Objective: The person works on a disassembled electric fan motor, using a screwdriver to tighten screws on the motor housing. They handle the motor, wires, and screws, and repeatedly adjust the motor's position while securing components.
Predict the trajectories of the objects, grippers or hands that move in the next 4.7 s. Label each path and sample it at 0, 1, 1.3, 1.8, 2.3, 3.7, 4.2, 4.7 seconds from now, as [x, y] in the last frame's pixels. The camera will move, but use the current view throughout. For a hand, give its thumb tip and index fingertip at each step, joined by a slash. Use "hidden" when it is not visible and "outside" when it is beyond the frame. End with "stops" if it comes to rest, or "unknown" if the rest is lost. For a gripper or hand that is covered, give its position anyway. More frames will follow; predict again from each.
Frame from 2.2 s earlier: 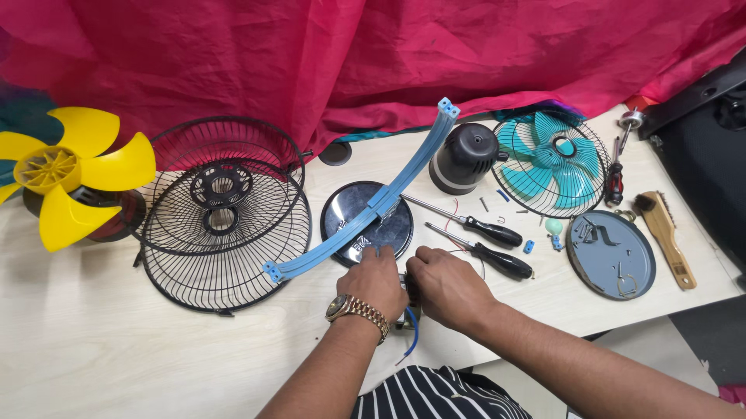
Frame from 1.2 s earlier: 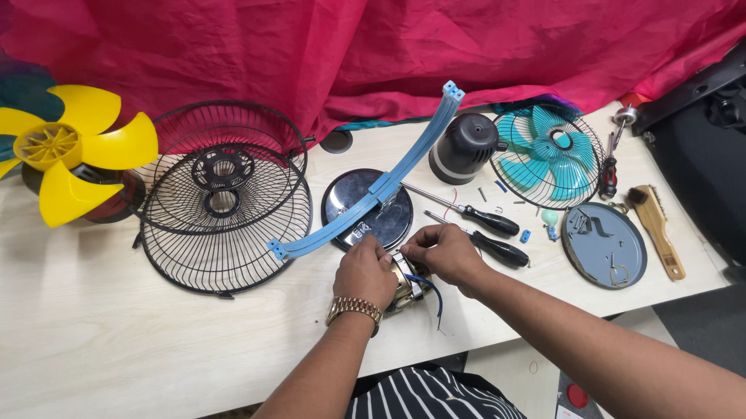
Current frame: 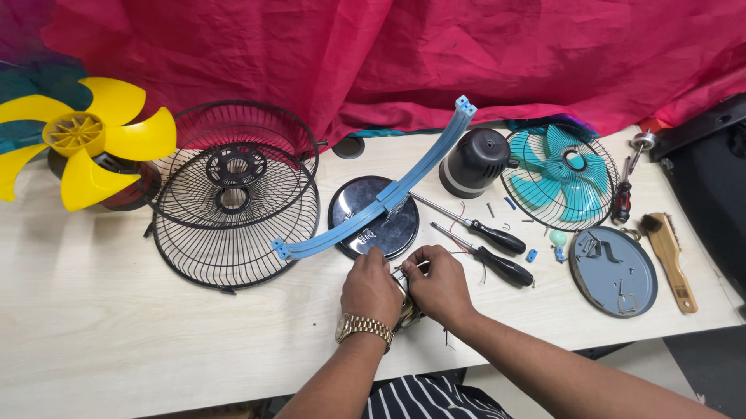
metal fan motor with blue wire: [403, 300] [402, 305] [411, 303] [426, 308] [460, 322] stops
long thin metal bolt: [491, 209] [491, 209] [491, 209] [491, 209] hidden [436, 226] [439, 231] [439, 238]
left hand: [386, 267]/[382, 263] [385, 270]/[376, 273] [384, 270]/[374, 271] [385, 257]/[381, 259] [410, 256]/[410, 256] [428, 225]/[434, 229] [432, 227]/[437, 234] [434, 230]/[438, 238]
right hand: [405, 264]/[412, 266] [403, 269]/[410, 270] [424, 253]/[429, 257] [486, 252]/[490, 256] [487, 212]/[484, 203] [463, 231]/[453, 226] [463, 236]/[457, 227] [457, 236]/[465, 256]

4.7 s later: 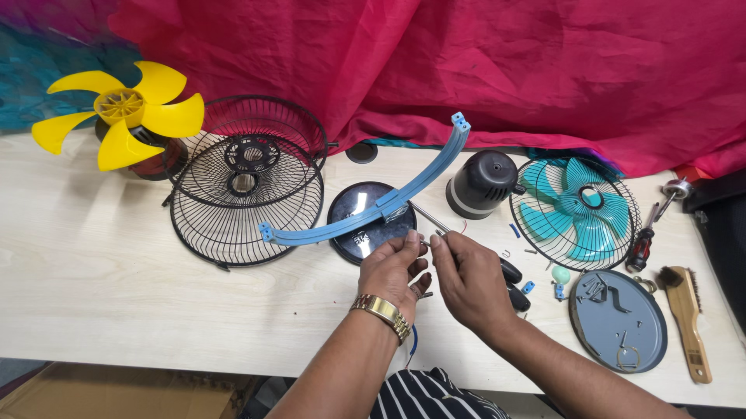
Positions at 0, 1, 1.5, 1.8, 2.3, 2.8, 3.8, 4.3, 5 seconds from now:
metal fan motor with blue wire: [414, 300] [414, 300] [414, 300] [414, 300] [414, 300] [414, 300] [380, 307] [384, 305] [395, 303]
long thin metal bolt: [425, 243] [410, 242] [405, 252] [409, 251] [418, 256] [415, 252] [401, 277] stops
left hand: [415, 231]/[418, 240] [401, 231]/[405, 242] [399, 233]/[396, 260] [402, 235]/[400, 258] [411, 238]/[407, 263] [385, 245]/[380, 258] [372, 281]/[367, 287] [377, 281]/[373, 288] [384, 268]/[382, 270]
right hand: [433, 239]/[440, 261] [421, 233]/[416, 257] [412, 251]/[409, 252] [417, 252]/[417, 251] [423, 253]/[425, 253] [422, 249]/[424, 256] [408, 278]/[408, 275] [400, 279]/[399, 273] [401, 286]/[409, 277]

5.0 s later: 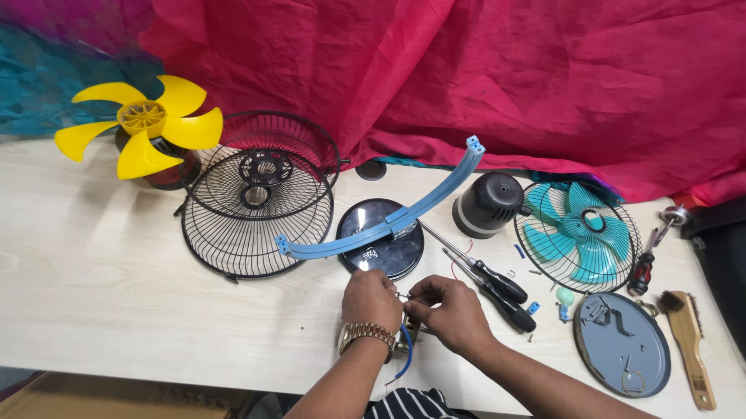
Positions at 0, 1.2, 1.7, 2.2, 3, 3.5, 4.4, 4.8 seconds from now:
black-handled screwdriver: [497, 298] [497, 298] [497, 298] [497, 298] [497, 298] [497, 298] [497, 298] [490, 284]
left hand: [391, 289]/[388, 291] [401, 301]/[392, 295] [404, 319]/[388, 298] [396, 309]/[388, 290] [396, 302]/[394, 295] [398, 305]/[391, 292] [393, 305]/[392, 294] [395, 310]/[392, 295]
right hand: [408, 307]/[415, 298] [409, 301]/[413, 298] [410, 302]/[413, 298] [408, 302]/[412, 297] [412, 303]/[417, 305] [409, 303]/[416, 305] [413, 298]/[420, 301] [490, 289]/[501, 274]

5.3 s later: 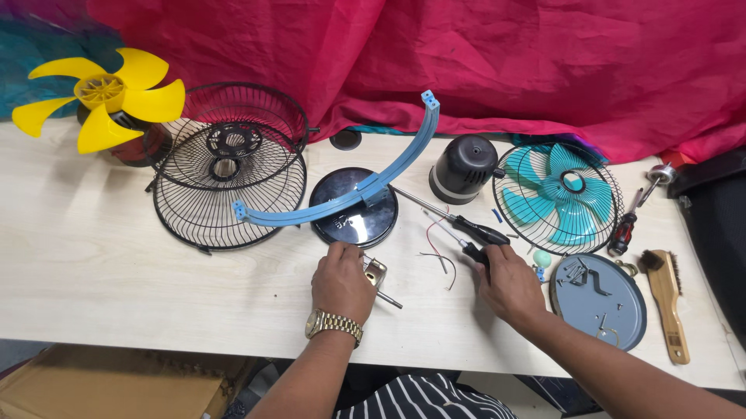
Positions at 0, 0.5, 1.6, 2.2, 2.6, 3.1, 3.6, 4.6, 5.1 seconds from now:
black-handled screwdriver: [476, 254] [457, 295] [455, 293] [457, 288] [454, 292] stops
right hand: [476, 265]/[486, 257] [463, 302]/[461, 292] [457, 301]/[452, 294] [456, 296]/[460, 287] [448, 287]/[456, 300] [444, 299]/[453, 294] [443, 293]/[455, 292] [445, 302]/[456, 297] [443, 296]/[454, 295]

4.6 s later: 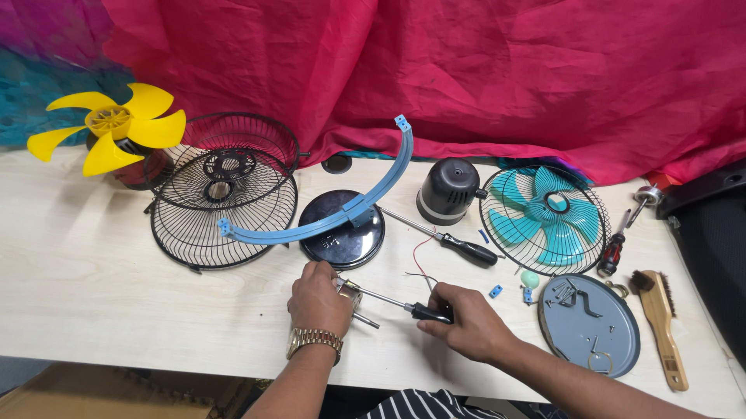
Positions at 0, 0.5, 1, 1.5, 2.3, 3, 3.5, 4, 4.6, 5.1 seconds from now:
black-handled screwdriver: [422, 311] [422, 308] [422, 309] [419, 309] [419, 303] [414, 301] [413, 308] [412, 308] [408, 300] [408, 298]
left hand: [336, 291]/[335, 281] [337, 292]/[335, 281] [335, 291]/[335, 281] [337, 292]/[334, 280] [334, 293]/[332, 283] [328, 282]/[327, 281] [327, 282]/[326, 281] [328, 282]/[327, 281] [346, 285]/[321, 271] [338, 284]/[317, 266]
right hand: [423, 321]/[436, 317] [420, 315]/[433, 314] [420, 301]/[434, 318] [414, 318]/[427, 309] [422, 297]/[435, 311] [419, 310]/[431, 311] [414, 307]/[428, 324] [412, 308]/[419, 317] [412, 311]/[419, 305] [417, 318]/[426, 304]

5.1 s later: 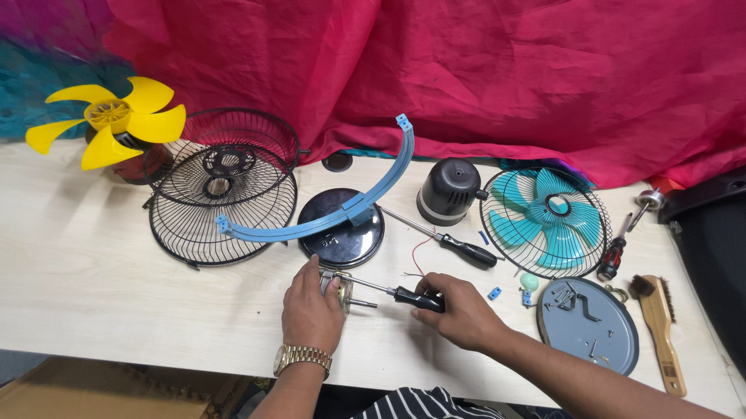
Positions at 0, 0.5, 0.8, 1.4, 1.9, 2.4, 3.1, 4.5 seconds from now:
right hand: [414, 315]/[424, 302] [414, 314]/[424, 300] [414, 314]/[423, 299] [412, 310]/[420, 295] [411, 310]/[419, 296] [413, 301]/[420, 281] [412, 300]/[422, 288] [409, 303]/[417, 310]

